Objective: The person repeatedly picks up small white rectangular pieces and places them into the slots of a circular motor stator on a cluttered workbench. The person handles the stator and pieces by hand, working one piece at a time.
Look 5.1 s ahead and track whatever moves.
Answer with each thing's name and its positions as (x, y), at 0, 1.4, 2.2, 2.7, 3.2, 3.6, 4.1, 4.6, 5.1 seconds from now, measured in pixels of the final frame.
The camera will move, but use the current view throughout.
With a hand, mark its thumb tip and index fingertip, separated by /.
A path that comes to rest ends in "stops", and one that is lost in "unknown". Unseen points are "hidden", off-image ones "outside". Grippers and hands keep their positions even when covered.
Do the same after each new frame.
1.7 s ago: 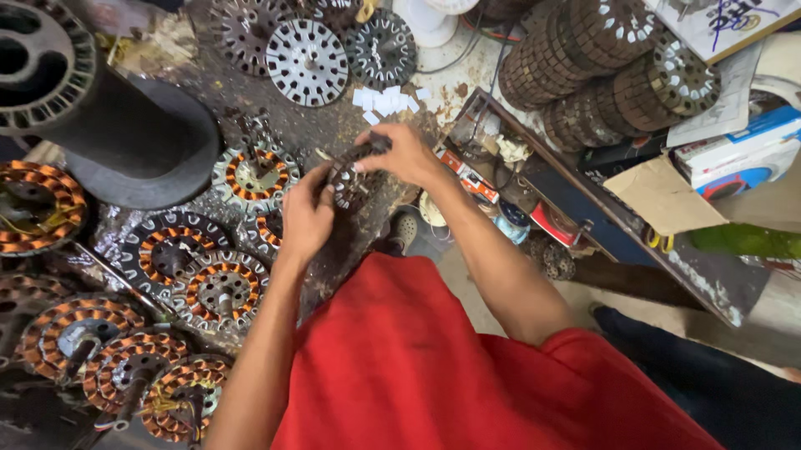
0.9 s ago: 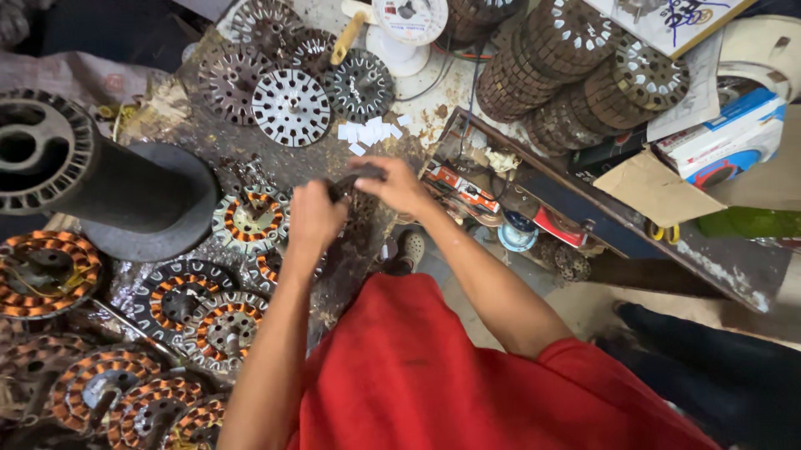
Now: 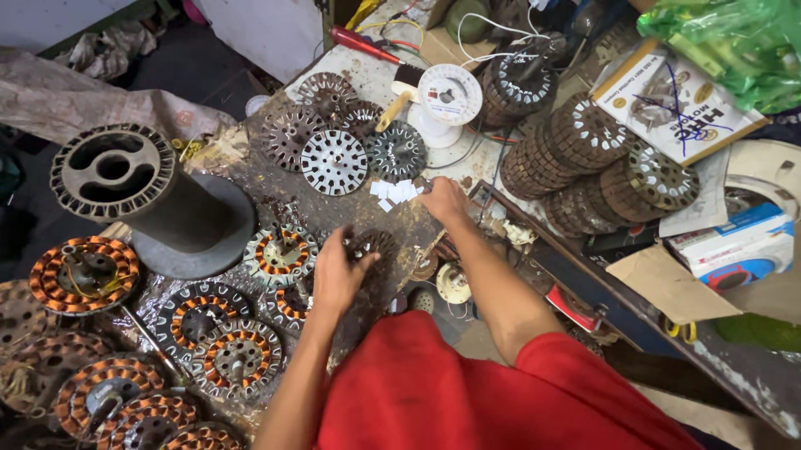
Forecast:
small white rectangular piece: hidden hidden (362, 303) (368, 312) (356, 310) (364, 313) (364, 331) (372, 323) (379, 314)
short dark metal rod tool: hidden (404, 201) (381, 303) (388, 312) (385, 313) (382, 314) (387, 326) (397, 321) (402, 314)
left hand: (375, 254)/(348, 226) (342, 281)/(337, 264) (354, 299)/(356, 294) (358, 308)/(359, 302) (349, 309)/(348, 306) (357, 315)/(360, 312) (362, 320)/(363, 321) (373, 317)/(374, 319) (377, 310)/(378, 311)
right hand: (417, 194)/(431, 189) (402, 212)/(406, 199) (364, 305)/(362, 290) (370, 312)/(371, 305) (378, 311)/(376, 307) (374, 325)/(369, 311) (371, 327)/(370, 320) (382, 318)/(382, 310) (386, 315)/(386, 303)

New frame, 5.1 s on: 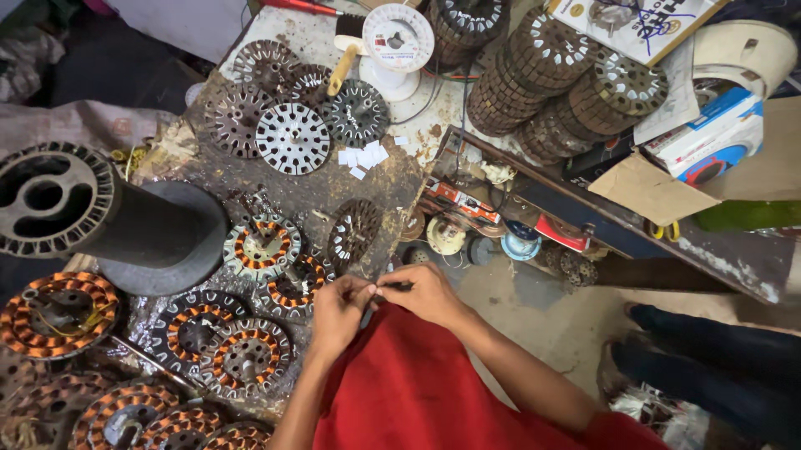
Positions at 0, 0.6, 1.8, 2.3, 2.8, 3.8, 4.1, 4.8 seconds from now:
dark slotted motor stator with shaft: (353, 233) (353, 233) (350, 224) (355, 224) (352, 224) (378, 257) (380, 261) (361, 251)
small white rectangular piece: (376, 291) (377, 270) hidden hidden hidden hidden hidden hidden
short dark metal rod tool: (398, 286) (410, 257) (376, 206) (375, 200) (379, 198) hidden hidden hidden
left hand: (373, 288)/(374, 289) (370, 267)/(373, 267) (339, 225)/(330, 209) (338, 230)/(333, 212) (342, 226)/(336, 211) (369, 264)/(362, 244) (370, 272)/(364, 250) (363, 254)/(353, 240)
right hand: (382, 291)/(381, 279) (382, 276)/(381, 267) (357, 211)/(368, 208) (357, 219)/(367, 192) (360, 217)/(360, 199) (387, 257)/(387, 240) (395, 261)/(393, 247) (372, 245)/(370, 228)

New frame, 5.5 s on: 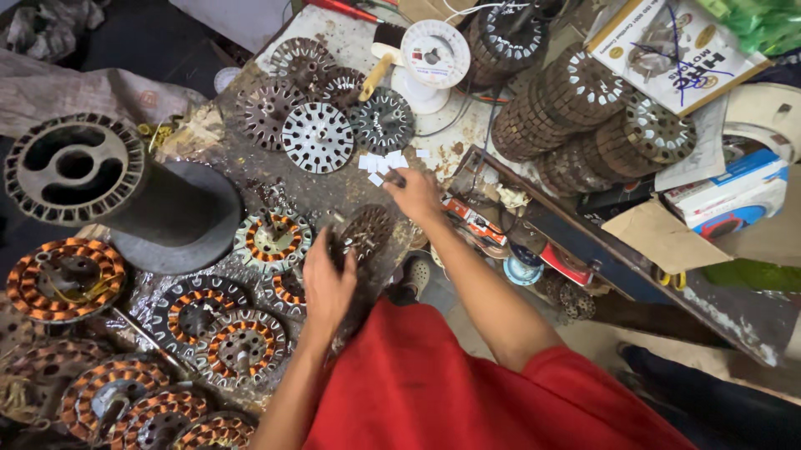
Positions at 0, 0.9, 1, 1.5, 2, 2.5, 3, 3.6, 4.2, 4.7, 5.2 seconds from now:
small white rectangular piece: (376, 179) (383, 198) (374, 225) (357, 281) (361, 292) (353, 292) (351, 310) (358, 296) (364, 287) (365, 251) hidden
short dark metal rod tool: (394, 179) (402, 202) (397, 229) (390, 290) (377, 290) (372, 297) (368, 304) (391, 293) (393, 280) (387, 253) (367, 235)
left hand: (351, 249)/(321, 224) (329, 289)/(326, 278) (332, 281)/(334, 277) (348, 291)/(347, 284) (354, 299)/(354, 291) (354, 302)/(347, 287) (348, 303)/(346, 302) (356, 296)/(353, 285) (355, 283)/(358, 273) (340, 262)/(319, 234) (332, 244)/(331, 222)
right hand: (384, 185)/(390, 172) (387, 202)/(391, 200) (379, 232)/(382, 229) (368, 289)/(373, 281) (374, 299)/(369, 285) (368, 300)/(362, 290) (363, 315)/(353, 300) (372, 295)/(370, 286) (374, 289)/(373, 277) (370, 254)/(375, 239) (360, 239)/(358, 222)

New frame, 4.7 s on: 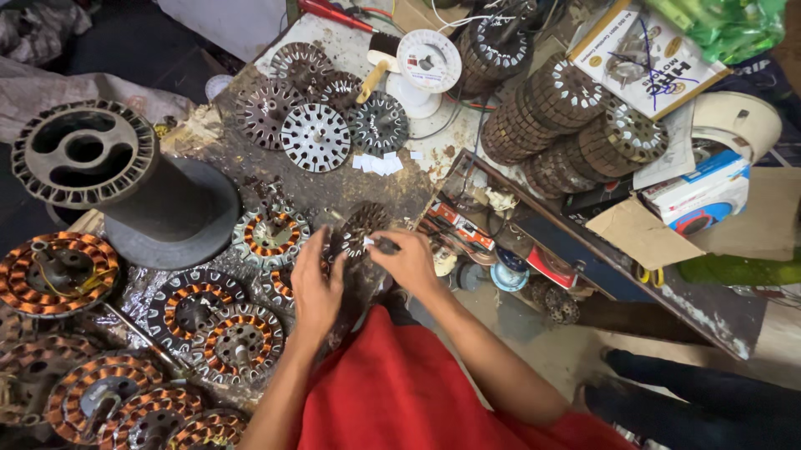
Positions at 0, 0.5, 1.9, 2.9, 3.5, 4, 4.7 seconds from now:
small white rectangular piece: (416, 155) (416, 155) (416, 155) hidden hidden hidden (359, 223)
short dark metal rod tool: (387, 246) (367, 229) (418, 187) (421, 149) (413, 150) (441, 208) (399, 217)
left hand: (342, 253)/(322, 225) (334, 237)/(333, 216) (358, 226)/(340, 210) (360, 241)/(340, 216) (356, 237)/(342, 216) (309, 253)/(298, 231) (351, 301)/(339, 273)
right hand: (371, 247)/(376, 233) (360, 233)/(359, 216) (409, 191)/(421, 180) (414, 158)/(420, 150) (409, 160)/(420, 156) (423, 205)/(430, 202) (375, 229)/(374, 219)

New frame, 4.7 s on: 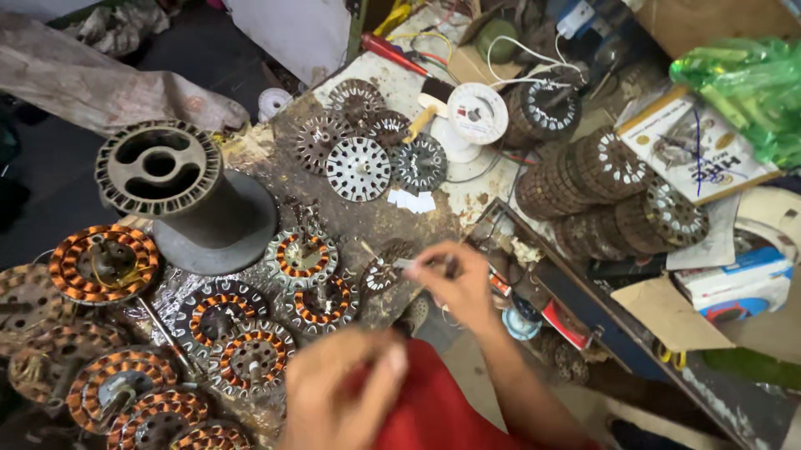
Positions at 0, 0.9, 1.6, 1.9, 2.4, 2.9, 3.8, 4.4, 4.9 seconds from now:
small white rectangular piece: (404, 265) (368, 297) (367, 312) (367, 318) (392, 313) (399, 257) (391, 250) hidden hidden
short dark metal rod tool: (441, 265) (397, 307) (408, 310) (412, 312) (417, 313) (416, 267) (400, 259) (402, 238) (425, 240)
left hand: (395, 348)/(387, 318) (357, 304)/(356, 292) (359, 318)/(356, 319) (359, 317)/(358, 317) (384, 323)/(384, 307) (374, 261)/(367, 243) (369, 255)/(368, 240) (362, 258)/(363, 241) (388, 251)/(375, 241)
right hand: (416, 272)/(416, 262) (384, 318)/(382, 302) (377, 319)/(372, 310) (373, 324)/(372, 312) (400, 322)/(396, 307) (400, 261)/(403, 255) (389, 254)/(397, 247) (380, 258)/(398, 224) (408, 243)/(411, 232)

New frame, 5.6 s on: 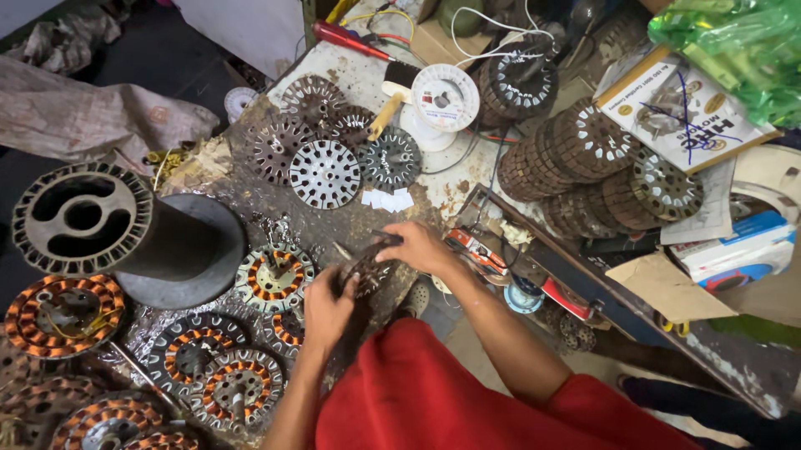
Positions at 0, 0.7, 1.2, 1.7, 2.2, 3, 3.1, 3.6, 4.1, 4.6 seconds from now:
dark slotted motor stator with shaft: (369, 265) (375, 270) (375, 270) (379, 255) (382, 231) (364, 275) (369, 273) (373, 271) (371, 269) (365, 271)
small white rectangular piece: hidden (406, 196) (413, 202) (416, 212) (410, 227) (400, 253) (396, 254) (403, 241) (395, 263) hidden
short dark metal rod tool: (390, 239) (416, 193) (426, 203) (431, 212) (417, 219) (421, 243) (415, 247) (421, 235) (406, 253) (398, 259)
left hand: (353, 279)/(344, 270) (363, 279)/(348, 261) (352, 281)/(336, 257) (343, 295)/(332, 272) (338, 302)/(331, 285) (336, 295)/(330, 276) (338, 293)/(332, 274) (338, 294)/(332, 276) (336, 296)/(331, 279) (352, 298)/(346, 280)
right hand: (379, 261)/(381, 241) (405, 197)/(418, 189) (413, 206)/(421, 201) (418, 214)/(419, 213) (403, 225)/(401, 228) (403, 256)/(401, 241) (398, 257)/(397, 245) (402, 246)/(406, 236) (393, 267)/(391, 257) (374, 280)/(376, 275)

